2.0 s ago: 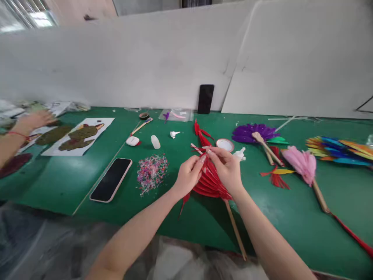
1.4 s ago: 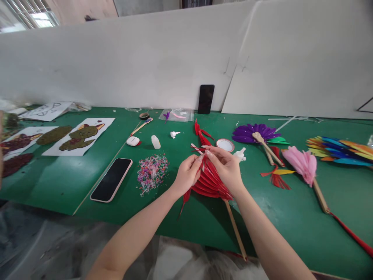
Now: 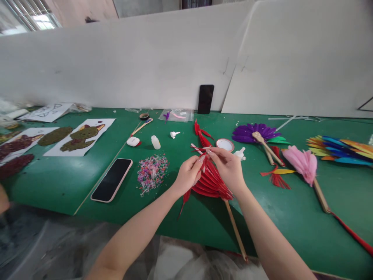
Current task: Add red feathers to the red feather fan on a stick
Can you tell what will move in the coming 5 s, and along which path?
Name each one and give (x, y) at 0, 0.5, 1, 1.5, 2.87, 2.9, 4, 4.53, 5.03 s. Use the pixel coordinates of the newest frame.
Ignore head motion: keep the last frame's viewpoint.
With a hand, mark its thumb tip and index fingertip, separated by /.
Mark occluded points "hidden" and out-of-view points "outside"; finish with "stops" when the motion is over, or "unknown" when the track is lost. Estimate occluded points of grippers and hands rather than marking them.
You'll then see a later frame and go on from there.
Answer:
right hand: (210, 153)/(206, 150) (213, 152)/(207, 151) (210, 153)/(206, 151) (213, 152)/(207, 151) (206, 155)/(206, 156) (206, 155)/(205, 156) (212, 168)/(214, 169) (219, 174)/(225, 179) (210, 161)/(207, 162)

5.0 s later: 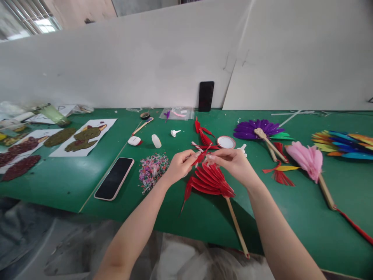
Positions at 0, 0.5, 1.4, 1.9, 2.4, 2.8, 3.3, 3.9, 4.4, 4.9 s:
red feather: (199, 159) (199, 161) (186, 162) (190, 155) (197, 156) (201, 161) (199, 164) (200, 164) (201, 164) (205, 166)
left hand: (200, 154)/(196, 165) (201, 157)/(196, 166) (192, 154)/(188, 168) (189, 147)/(193, 157) (192, 157)/(196, 155) (200, 154)/(205, 166) (202, 156)/(200, 165) (203, 157)/(202, 166) (203, 158)/(202, 167) (207, 160)/(204, 170)
right hand: (210, 158)/(207, 160) (209, 156)/(209, 159) (185, 144)/(189, 155) (177, 159)/(175, 156) (200, 151)/(200, 141) (207, 151)/(206, 146) (211, 151)/(208, 144) (214, 149)/(210, 145) (214, 149)/(210, 145) (217, 147)/(209, 145)

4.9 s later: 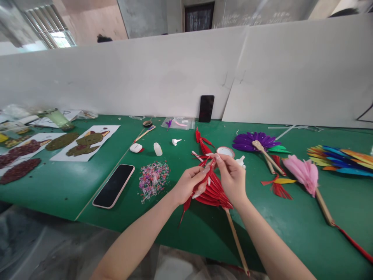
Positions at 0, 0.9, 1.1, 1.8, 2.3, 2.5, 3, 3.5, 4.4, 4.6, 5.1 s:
right hand: (217, 158)/(210, 155) (218, 157)/(211, 158) (219, 156)/(211, 156) (218, 158)/(215, 160) (216, 158)/(217, 161) (217, 159)/(216, 161) (220, 158)/(220, 162) (224, 156)/(223, 167) (219, 157)/(219, 165) stops

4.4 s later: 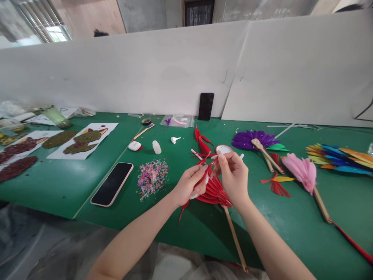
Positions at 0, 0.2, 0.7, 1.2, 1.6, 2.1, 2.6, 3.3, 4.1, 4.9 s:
left hand: (206, 168)/(206, 178) (207, 167)/(205, 178) (208, 169)/(206, 181) (206, 169)/(203, 182) (206, 169)/(201, 182) (204, 168)/(202, 180) (201, 164)/(200, 177) (205, 168)/(205, 180) (207, 170)/(201, 184) (206, 171)/(203, 186)

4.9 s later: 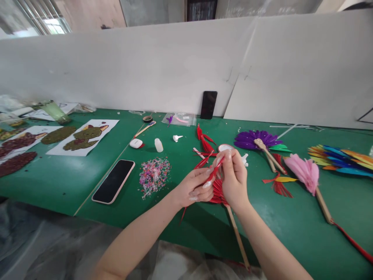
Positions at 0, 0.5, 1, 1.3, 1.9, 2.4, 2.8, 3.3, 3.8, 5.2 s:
red feather: (213, 173) (206, 171) (201, 170) (197, 170) (207, 171) (208, 175) (210, 174) (211, 177) (213, 178) (249, 232)
left hand: (211, 170)/(208, 185) (206, 170)/(199, 185) (200, 169)/(190, 184) (197, 168)/(187, 183) (213, 175)/(215, 173) (215, 180)/(220, 183) (214, 180)/(219, 179) (214, 181)/(221, 179) (219, 183)/(222, 182) (255, 236)/(247, 242)
right hand: (227, 153)/(220, 163) (237, 144)/(233, 162) (187, 149)/(194, 160) (199, 148)/(187, 149) (215, 155)/(210, 155) (217, 165)/(212, 160) (219, 170)/(210, 161) (215, 173)/(212, 166) (220, 175)/(216, 170) (278, 227)/(261, 224)

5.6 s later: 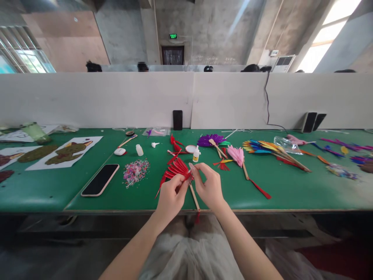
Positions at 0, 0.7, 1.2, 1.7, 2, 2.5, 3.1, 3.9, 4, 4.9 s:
red feather: (185, 178) (195, 189) (198, 190) (197, 189) (197, 188) (194, 184) (200, 197) (145, 218) stops
red feather fan on a stick: (180, 170) (180, 170) (180, 170) (180, 170) (180, 170) (180, 170) (180, 170) (180, 170) (180, 170) (193, 167)
left hand: (190, 180)/(187, 189) (202, 188)/(198, 198) (202, 188)/(200, 198) (202, 189)/(200, 201) (202, 188)/(198, 201) (199, 186)/(199, 197) (205, 188)/(206, 200) (150, 203)/(153, 211) (146, 205)/(150, 211) (145, 203)/(150, 209)
right hand: (194, 169)/(191, 175) (206, 175)/(198, 177) (209, 177)/(203, 185) (206, 175)/(203, 177) (207, 174)/(204, 177) (207, 184)/(201, 185) (213, 170)/(208, 174) (185, 178)/(198, 178) (187, 187)/(198, 188) (193, 165)/(197, 177)

